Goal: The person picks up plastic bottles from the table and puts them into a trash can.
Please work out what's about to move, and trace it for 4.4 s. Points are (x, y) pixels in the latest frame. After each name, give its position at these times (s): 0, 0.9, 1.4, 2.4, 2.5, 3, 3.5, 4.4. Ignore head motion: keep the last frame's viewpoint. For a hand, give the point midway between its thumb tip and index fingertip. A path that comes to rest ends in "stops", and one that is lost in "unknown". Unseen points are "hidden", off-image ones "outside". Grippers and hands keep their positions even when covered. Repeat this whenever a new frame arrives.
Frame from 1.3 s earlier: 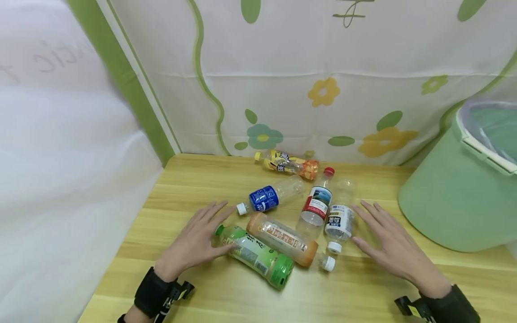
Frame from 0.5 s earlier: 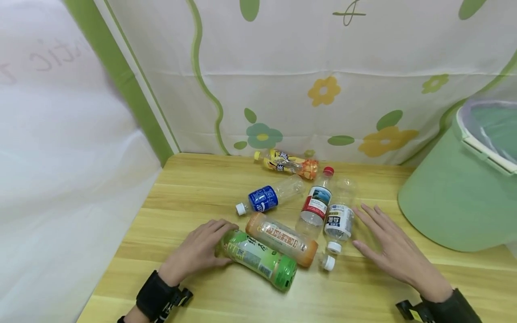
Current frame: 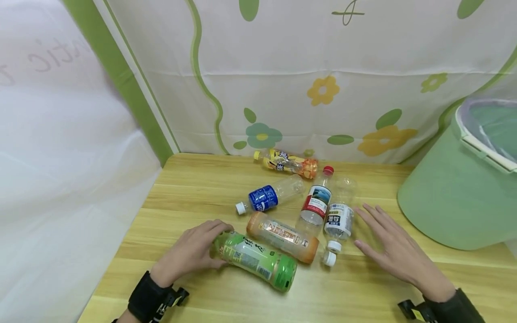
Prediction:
green-label plastic bottle: (257, 258) (285, 232) (301, 225) (313, 231) (313, 231) (315, 230) (324, 226) (345, 222)
left hand: (229, 250) (255, 226) (272, 222) (294, 229) (295, 229) (296, 229) (285, 222) (221, 221)
right hand: (357, 227) (359, 218) (345, 227) (332, 237) (334, 237) (338, 236) (349, 233) (370, 228)

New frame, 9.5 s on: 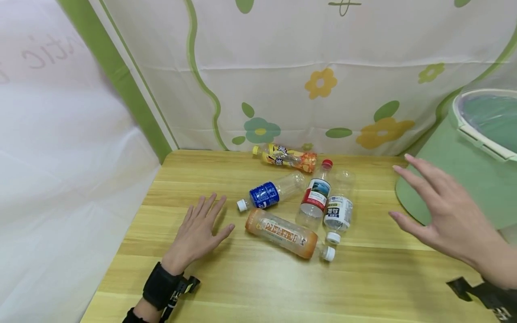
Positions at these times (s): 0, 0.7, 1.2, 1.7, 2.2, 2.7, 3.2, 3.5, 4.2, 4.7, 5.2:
clear bottle with orange bands and white cap: (286, 235) (286, 235) (286, 235) (286, 235) (286, 235) (287, 237) (302, 234) (309, 229) (335, 230) (343, 234) (345, 237)
right hand: (397, 193) (359, 220) (358, 224) (360, 225) (359, 227) (364, 224) (369, 216) (367, 217) (354, 230) (351, 234) (357, 241)

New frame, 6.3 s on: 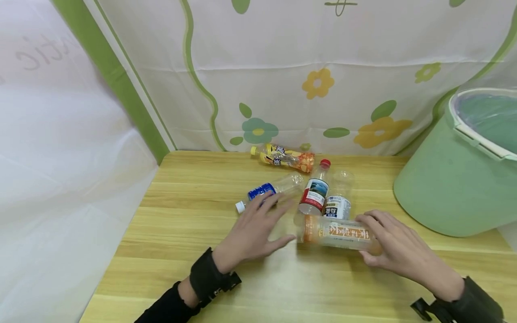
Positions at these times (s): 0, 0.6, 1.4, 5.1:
clear bottle with orange bands and white cap: (344, 233) (347, 234) (355, 229) hidden
left hand: (294, 221) (234, 211) unknown
right hand: (361, 239) (361, 239) (373, 231) unknown

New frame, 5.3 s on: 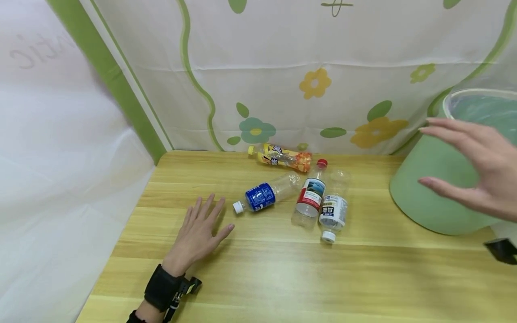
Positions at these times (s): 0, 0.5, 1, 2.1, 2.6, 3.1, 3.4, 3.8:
right hand: (431, 153) (373, 197) (345, 225) (344, 231) (345, 232) (346, 234) (347, 234) (351, 233)

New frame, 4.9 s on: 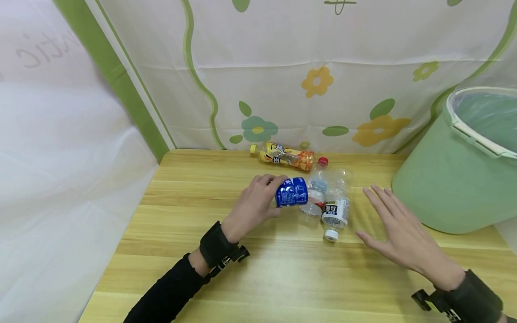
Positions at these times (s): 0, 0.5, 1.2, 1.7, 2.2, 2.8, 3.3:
clear bottle with blue label: hidden (323, 201) (347, 219) (347, 222) (352, 220) stops

